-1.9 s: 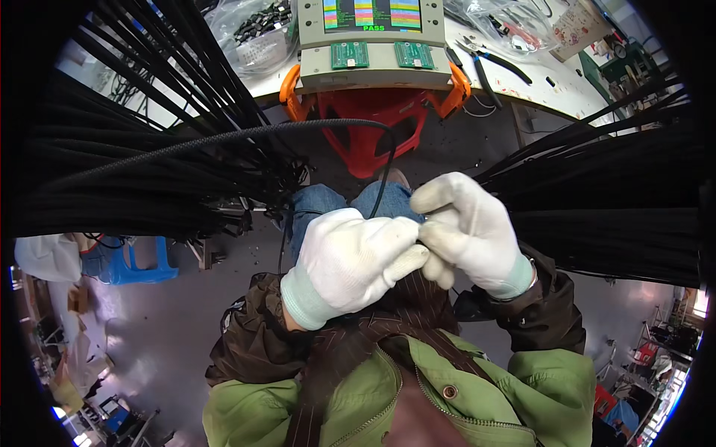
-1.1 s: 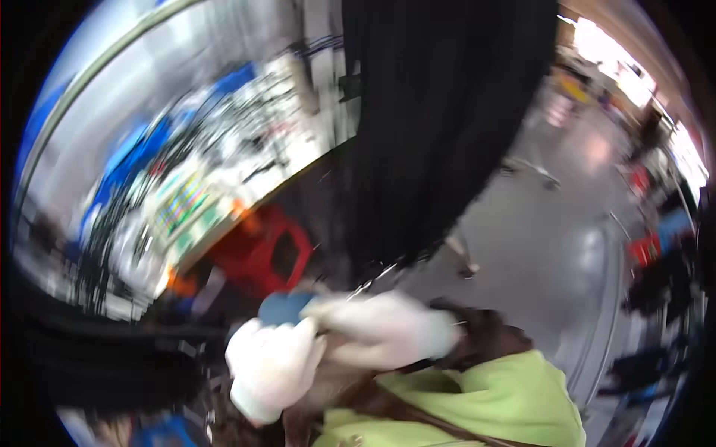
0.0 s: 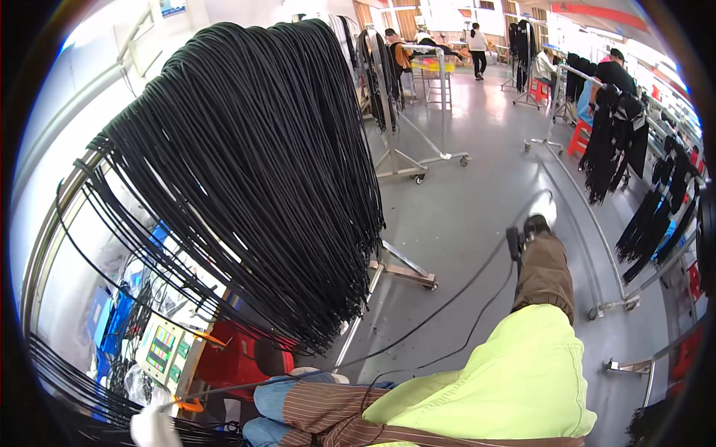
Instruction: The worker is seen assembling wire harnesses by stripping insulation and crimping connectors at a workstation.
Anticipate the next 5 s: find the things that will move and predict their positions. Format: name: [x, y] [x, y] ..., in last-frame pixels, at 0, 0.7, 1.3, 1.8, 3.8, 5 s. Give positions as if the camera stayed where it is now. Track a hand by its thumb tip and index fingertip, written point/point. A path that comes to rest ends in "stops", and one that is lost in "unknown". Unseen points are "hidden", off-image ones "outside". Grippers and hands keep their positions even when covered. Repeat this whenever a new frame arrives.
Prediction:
black braided cable: [403, 337] [89, 261] [118, 277] [194, 217] hidden hidden
bunch of black cables: hidden hidden hidden hidden outside [122, 415]
left hand: [165, 411]/[163, 403] [97, 350]/[86, 339] [145, 347]/[151, 351] [253, 426]/[256, 429] [94, 402]/[77, 382] [151, 423]/[149, 412]
right hand: [548, 191]/[543, 200] [28, 249]/[30, 234] [67, 313]/[64, 308] [272, 278]/[237, 260] [274, 352]/[253, 344] [221, 414]/[212, 412]

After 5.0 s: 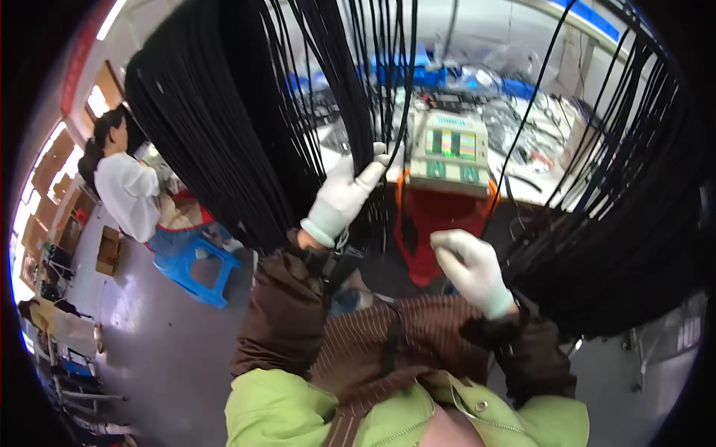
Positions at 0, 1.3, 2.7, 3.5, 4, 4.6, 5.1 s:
black braided cable: hidden hidden outside [524, 153] [562, 187] [489, 254] [502, 331]
bunch of black cables: [356, 117] [309, 205] [356, 95] [388, 133] [344, 190] [302, 167] [302, 167]
left hand: [373, 161]/[380, 152] [324, 267]/[328, 257] [329, 248]/[312, 216] [411, 155]/[420, 153] [375, 207]/[381, 204] [356, 268]/[353, 255] [445, 276]/[448, 277]
right hand: [442, 253]/[438, 241] [462, 251]/[463, 250] [385, 69]/[395, 74] [442, 197]/[433, 194] [593, 176]/[570, 161] [461, 266]/[456, 270] [449, 327]/[439, 314]

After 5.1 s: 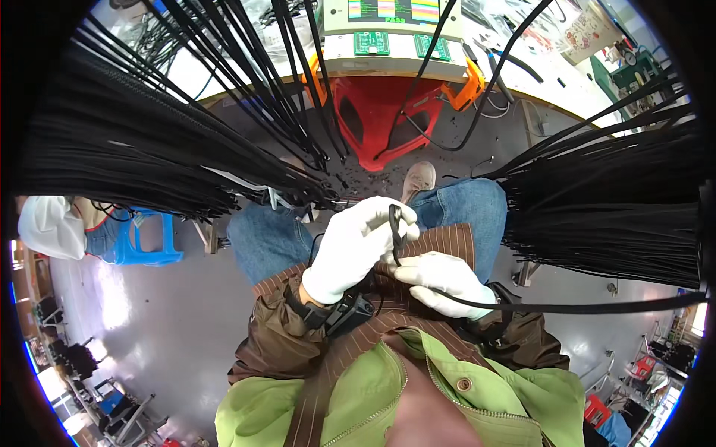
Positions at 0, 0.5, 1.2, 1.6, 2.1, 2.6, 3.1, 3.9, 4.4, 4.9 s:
black braided cable: [492, 306] [491, 294] [483, 243] [505, 265] [496, 293] [496, 279] [485, 204] [422, 116] [416, 59] [451, 228]
blue-and-black cutting pliers: [501, 60] [501, 60] [501, 60] [501, 60] [501, 60] [494, 68] [430, 131] [327, 36] [296, 35] [424, 112]
left hand: [402, 222]/[408, 217] [382, 218]/[377, 206] [369, 218]/[384, 202] [390, 217]/[407, 196] [370, 220]/[384, 227] [381, 179]/[389, 183] [369, 103]/[373, 107] [279, 50]/[287, 50] [257, 37]/[256, 40] [322, 130]/[322, 118]
right hand: [416, 288]/[400, 275] [408, 228]/[404, 215] [424, 202]/[422, 206] [401, 224]/[399, 222] [440, 85]/[446, 50] [500, 92]/[508, 81] [458, 171]/[440, 113] [332, 66]/[329, 56] [289, 50]/[300, 65] [430, 142]/[424, 86]

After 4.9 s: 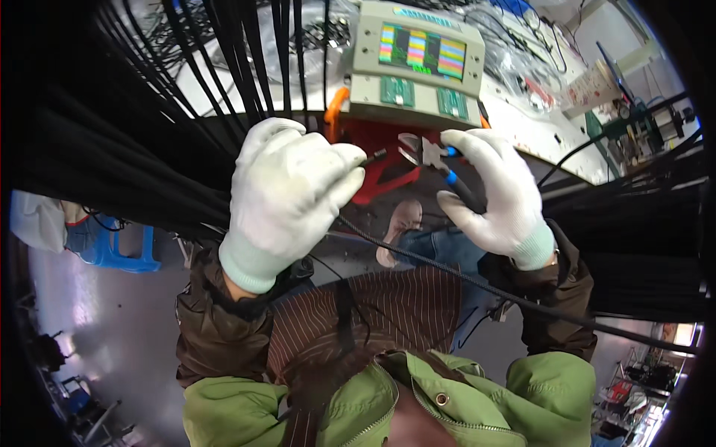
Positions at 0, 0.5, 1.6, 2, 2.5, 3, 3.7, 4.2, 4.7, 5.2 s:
black braided cable: [470, 280] [480, 327] [485, 349] [484, 362] [483, 375] [483, 386] [487, 378] [485, 373] [494, 401] [483, 357]
blue-and-black cutting pliers: [445, 163] [457, 247] [455, 288] [467, 273] [459, 277] [458, 287] [461, 285] [454, 275] [458, 287] [463, 273]
left hand: [352, 172]/[354, 160] [378, 252]/[399, 241] [388, 276]/[400, 268] [398, 289]/[391, 297] [399, 286]/[391, 309] [405, 290]/[399, 310] [413, 295]/[408, 298] [407, 289]/[406, 292] [414, 302]/[416, 294] [392, 293]/[397, 278]
right hand: [448, 194]/[453, 140] [471, 266]/[470, 217] [481, 298]/[471, 268] [474, 272]/[479, 240] [478, 282]/[474, 241] [484, 293]/[468, 257] [485, 299]/[473, 262] [474, 283]/[465, 246] [473, 296]/[467, 266] [482, 277]/[476, 235]

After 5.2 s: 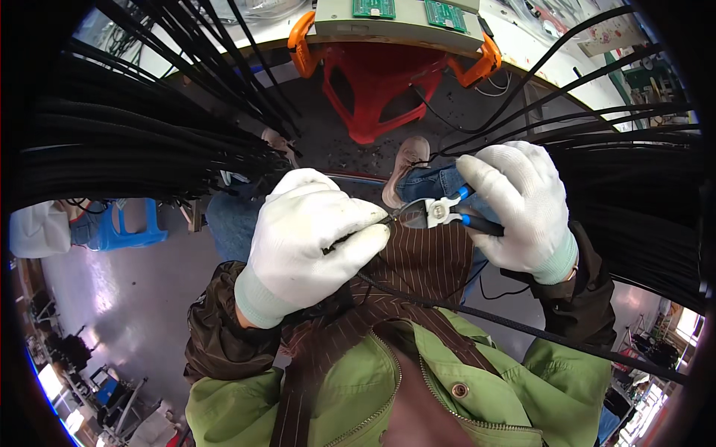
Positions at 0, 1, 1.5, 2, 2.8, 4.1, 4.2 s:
black braided cable: [475, 314] [465, 313] [457, 341] [450, 336] [466, 320] [462, 315] [463, 313]
blue-and-black cutting pliers: [454, 210] [466, 185] [431, 192] [423, 192] [422, 227] [424, 224] [423, 221]
left hand: [368, 233]/[372, 216] [365, 220]/[361, 206] [354, 194]/[372, 221] [351, 203]/[370, 232] [374, 225]/[375, 222] [374, 229]/[368, 206] [373, 228]/[368, 205]
right hand: [479, 216]/[467, 165] [462, 213]/[450, 189] [459, 206]/[448, 146] [460, 201]/[438, 148] [425, 266]/[402, 222] [424, 249]/[411, 211] [425, 247]/[414, 206]

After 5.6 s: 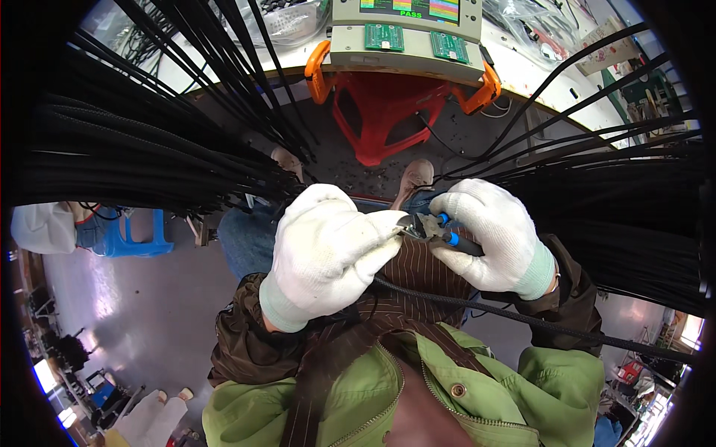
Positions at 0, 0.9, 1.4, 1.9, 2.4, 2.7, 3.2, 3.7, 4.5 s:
black braided cable: [481, 307] [498, 242] [451, 238] [369, 256] [397, 227] [451, 245] [439, 308] [462, 339] [461, 346]
blue-and-black cutting pliers: [443, 230] [454, 229] [498, 195] [551, 40] [531, 56] stops
left hand: [387, 247]/[398, 222] [366, 181]/[376, 176] [321, 174]/[327, 174] [348, 191]/[360, 190] [336, 149]/[348, 147] [333, 147]/[347, 145] [325, 203]/[332, 192] [369, 201]/[370, 183] [410, 250]/[417, 253]
right hand: [440, 255]/[441, 211] [433, 269]/[407, 231] [492, 254]/[453, 209] [526, 52]/[528, 39] [455, 175]/[442, 159] [413, 233]/[386, 245] [399, 262]/[365, 268] [405, 224]/[384, 210] [442, 187]/[410, 182]

